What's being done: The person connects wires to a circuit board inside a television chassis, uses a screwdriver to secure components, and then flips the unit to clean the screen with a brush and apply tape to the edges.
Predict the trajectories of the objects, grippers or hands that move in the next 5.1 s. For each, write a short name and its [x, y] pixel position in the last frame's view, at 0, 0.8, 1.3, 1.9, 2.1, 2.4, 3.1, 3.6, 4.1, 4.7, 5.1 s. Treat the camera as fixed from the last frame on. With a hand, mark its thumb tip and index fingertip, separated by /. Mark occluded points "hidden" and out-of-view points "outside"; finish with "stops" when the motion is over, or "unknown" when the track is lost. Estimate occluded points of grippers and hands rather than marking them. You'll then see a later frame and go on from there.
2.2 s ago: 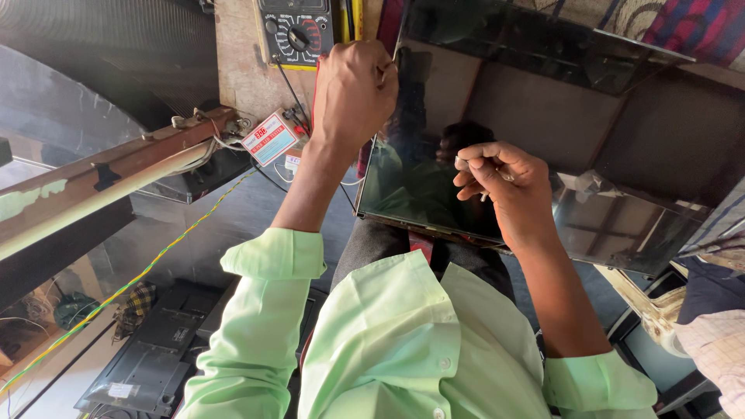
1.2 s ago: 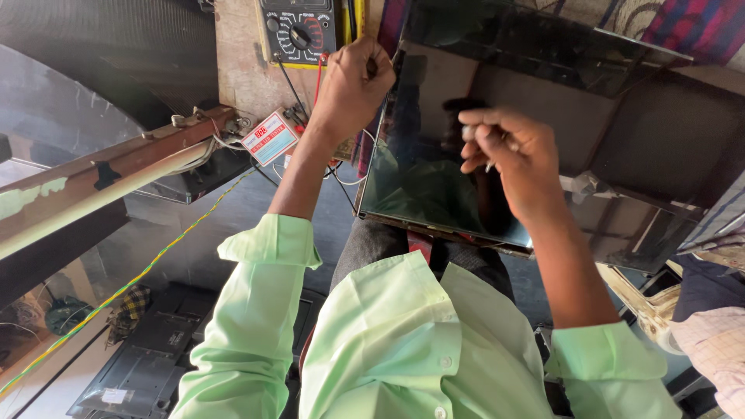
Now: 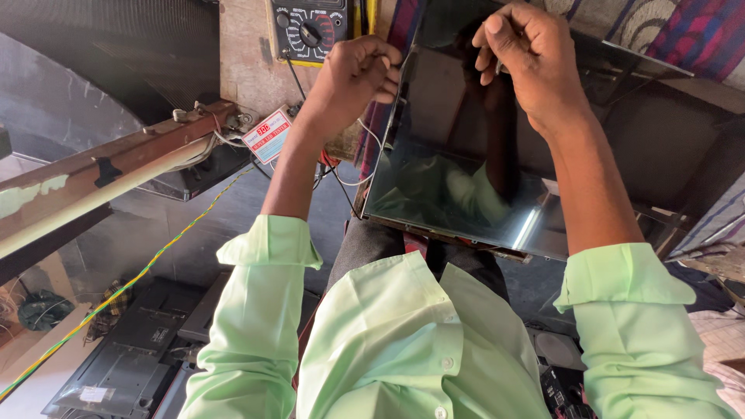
crumpled strip of clear tape: [498, 65] [499, 69] [498, 68] [500, 68] [500, 67] [499, 61] [438, 168] [414, 189] [387, 184] [423, 204] [487, 241]
left hand: [390, 61]/[397, 61] [401, 54]/[394, 55] [400, 52]/[390, 57] [390, 55]/[380, 61] [387, 62]/[375, 69] [367, 67]/[361, 75] [396, 167]/[403, 165] [417, 209]/[411, 182] [369, 183]/[373, 181] [414, 220]/[415, 198] [474, 246]/[482, 235]
right hand: [488, 18]/[479, 45] [491, 22]/[480, 48] [490, 21]/[477, 48] [493, 20]/[480, 48] [493, 20]/[481, 46] [495, 16]/[480, 41] [447, 140]/[438, 126] [431, 168]/[422, 164] [402, 203]/[412, 180] [429, 227]/[433, 211] [501, 247]/[505, 230]

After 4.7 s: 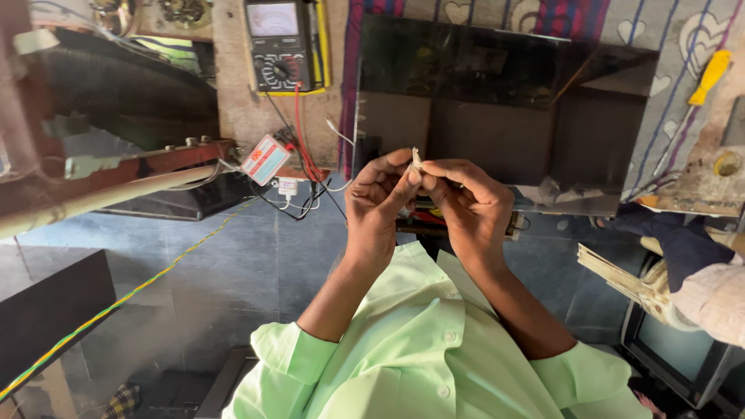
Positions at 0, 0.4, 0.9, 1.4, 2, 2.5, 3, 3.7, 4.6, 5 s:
crumpled strip of clear tape: [417, 161] [480, 183] [577, 180] [641, 169] [649, 141] hidden hidden hidden hidden hidden
left hand: [412, 177]/[409, 159] [469, 192]/[475, 178] [558, 182]/[566, 171] [633, 172]/[633, 174] [649, 139]/[643, 166] [585, 97]/[580, 95] [329, 6]/[336, 26] [408, 15]/[415, 15] [397, 3]/[396, 5] [321, 71]/[334, 76]
right hand: [426, 179]/[427, 163] [493, 184]/[494, 170] [584, 176]/[586, 168] [648, 167]/[646, 165] [660, 137]/[664, 140] [655, 99]/[657, 81] outside outside outside [517, 13]/[512, 4]

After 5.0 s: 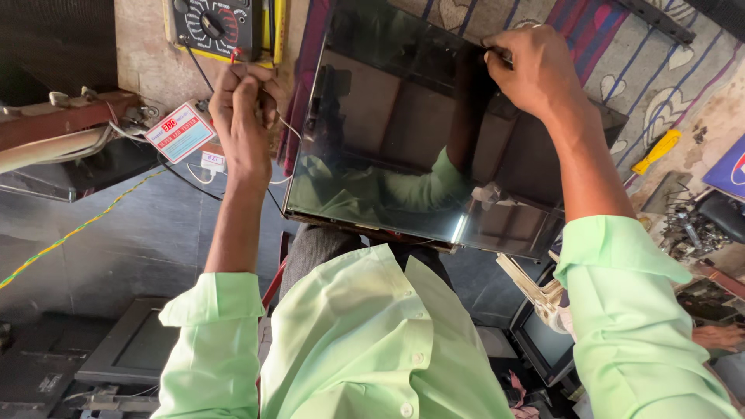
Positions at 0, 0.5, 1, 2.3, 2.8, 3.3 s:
left hand: [252, 77]/[269, 86] [295, 81]/[298, 83] [304, 82]/[307, 85] [309, 80]/[312, 83] stops
right hand: [492, 56]/[490, 44] [501, 55]/[488, 40] [493, 53]/[486, 38] [495, 50]/[490, 36] [502, 48]/[489, 32] [493, 62]/[496, 62]

